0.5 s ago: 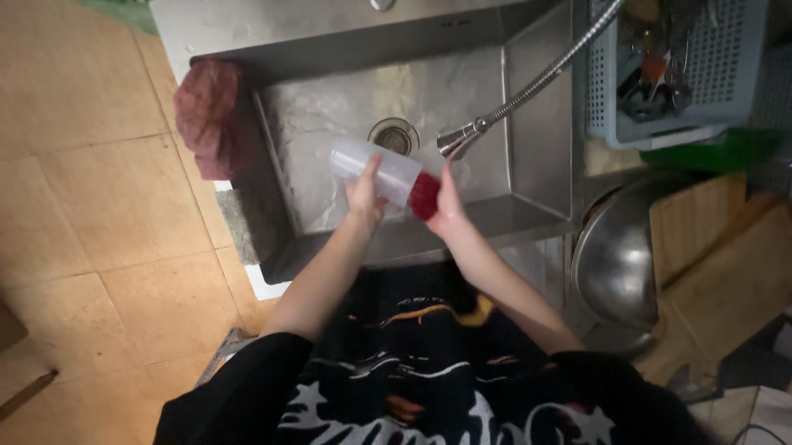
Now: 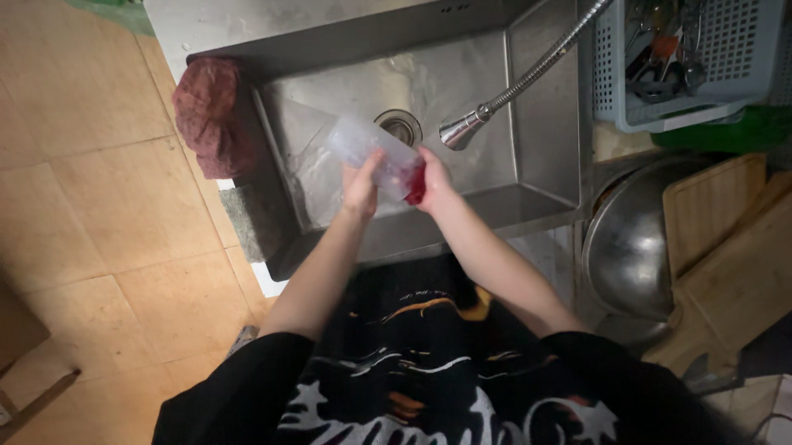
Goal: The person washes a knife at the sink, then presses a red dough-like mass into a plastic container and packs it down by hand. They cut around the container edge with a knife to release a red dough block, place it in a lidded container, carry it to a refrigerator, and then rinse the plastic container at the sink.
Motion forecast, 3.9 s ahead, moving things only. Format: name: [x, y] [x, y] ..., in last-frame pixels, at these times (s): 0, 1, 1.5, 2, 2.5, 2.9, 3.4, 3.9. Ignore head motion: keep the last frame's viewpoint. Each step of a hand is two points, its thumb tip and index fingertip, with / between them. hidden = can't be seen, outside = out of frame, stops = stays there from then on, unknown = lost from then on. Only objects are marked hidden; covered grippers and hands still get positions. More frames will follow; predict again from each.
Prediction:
translucent plastic container: [375, 157] [414, 177] [420, 179] [409, 180] [395, 163] [397, 172] [376, 167] [396, 175]
red scrubbing cloth: [415, 183] [389, 164] [393, 166] [396, 168] [379, 162] [371, 161] [362, 159] [382, 167]
left hand: [388, 128]/[366, 108] [393, 133]/[434, 140] [387, 119]/[422, 124] [376, 131]/[405, 126] [354, 117]/[387, 119] [362, 118]/[408, 119] [327, 120]/[374, 108] [360, 119]/[395, 115]
right hand: [416, 131]/[398, 148] [377, 147]/[367, 151] [370, 163]/[363, 161] [368, 138]/[351, 136] [369, 164]/[360, 157] [357, 163]/[354, 158] [348, 167]/[340, 158] [357, 147]/[341, 143]

